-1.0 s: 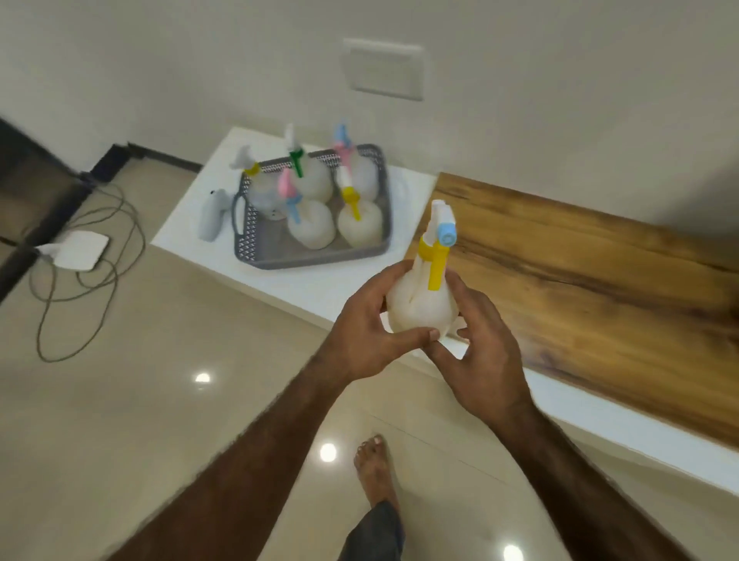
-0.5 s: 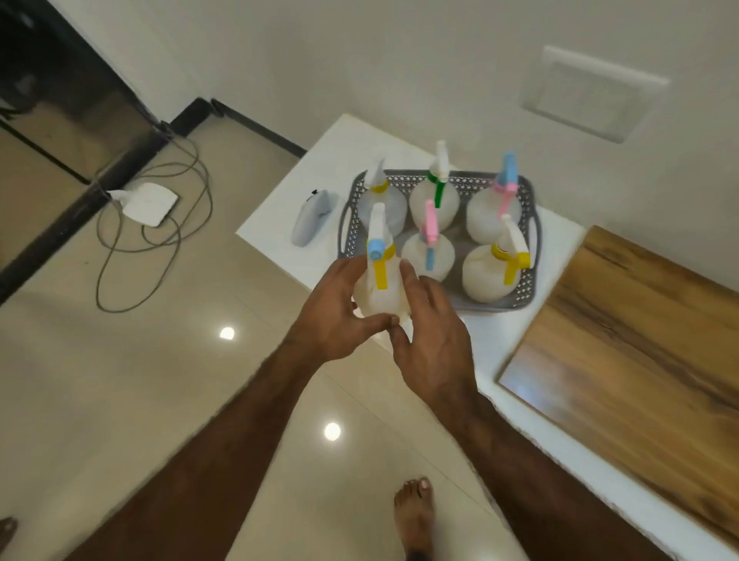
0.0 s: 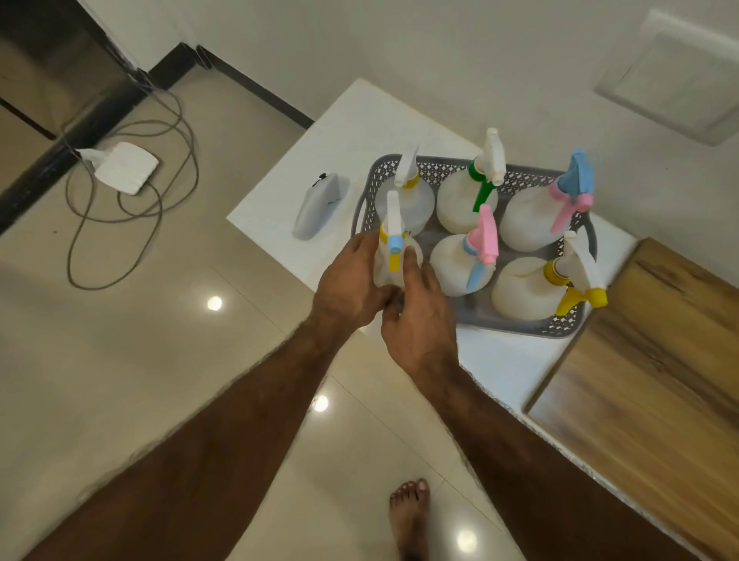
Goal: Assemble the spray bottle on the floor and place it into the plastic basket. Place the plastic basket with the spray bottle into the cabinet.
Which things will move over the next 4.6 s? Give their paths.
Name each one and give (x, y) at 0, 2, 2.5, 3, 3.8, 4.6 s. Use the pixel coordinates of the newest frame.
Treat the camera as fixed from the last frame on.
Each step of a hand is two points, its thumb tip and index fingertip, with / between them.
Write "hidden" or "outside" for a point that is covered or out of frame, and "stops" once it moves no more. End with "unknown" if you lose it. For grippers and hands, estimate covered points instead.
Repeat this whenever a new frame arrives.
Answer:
spray bottle with yellow trigger and blue nozzle: (396, 254) (409, 310) (599, 532) outside outside outside
grey plastic basket: (476, 245) (496, 300) (695, 530) outside outside outside
spray bottle with blue head and pink trigger: (540, 213) (548, 271) outside outside outside outside
right hand: (393, 296)/(413, 245) (649, 340)/(620, 347) outside outside outside outside

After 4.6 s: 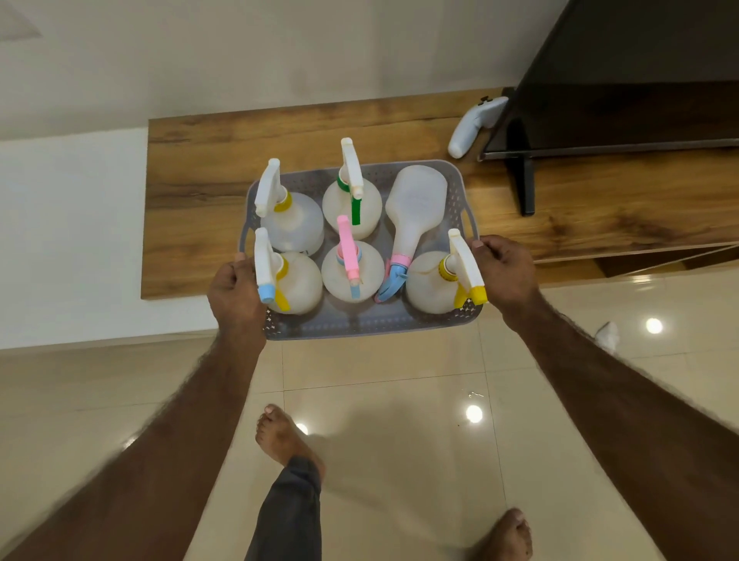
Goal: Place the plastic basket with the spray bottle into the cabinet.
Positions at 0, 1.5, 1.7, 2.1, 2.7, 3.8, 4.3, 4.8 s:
spray bottle with yellow trigger and blue nozzle: (290, 281) (290, 278) (290, 278) (290, 279) (289, 278) (401, 369) (519, 426) (520, 347)
grey plastic basket: (360, 251) (361, 246) (361, 246) (361, 245) (360, 246) (475, 343) (591, 404) (572, 335)
spray bottle with blue head and pink trigger: (413, 208) (399, 202) (407, 204) (413, 203) (415, 202) (547, 297) (658, 365) (617, 309)
left hand: (252, 276)/(260, 272) (244, 256)/(262, 267) (244, 256)/(261, 270) (246, 256)/(263, 266) (249, 258)/(265, 265) (354, 342)/(376, 354) (476, 398)/(500, 411) (483, 328)/(500, 339)
right hand: (477, 242)/(466, 256) (404, 157)/(393, 203) (427, 103)/(410, 186) (468, 106)/(434, 168) (479, 265)/(467, 263) (612, 343)/(594, 357) (721, 413)/(696, 419) (655, 345)/(652, 347)

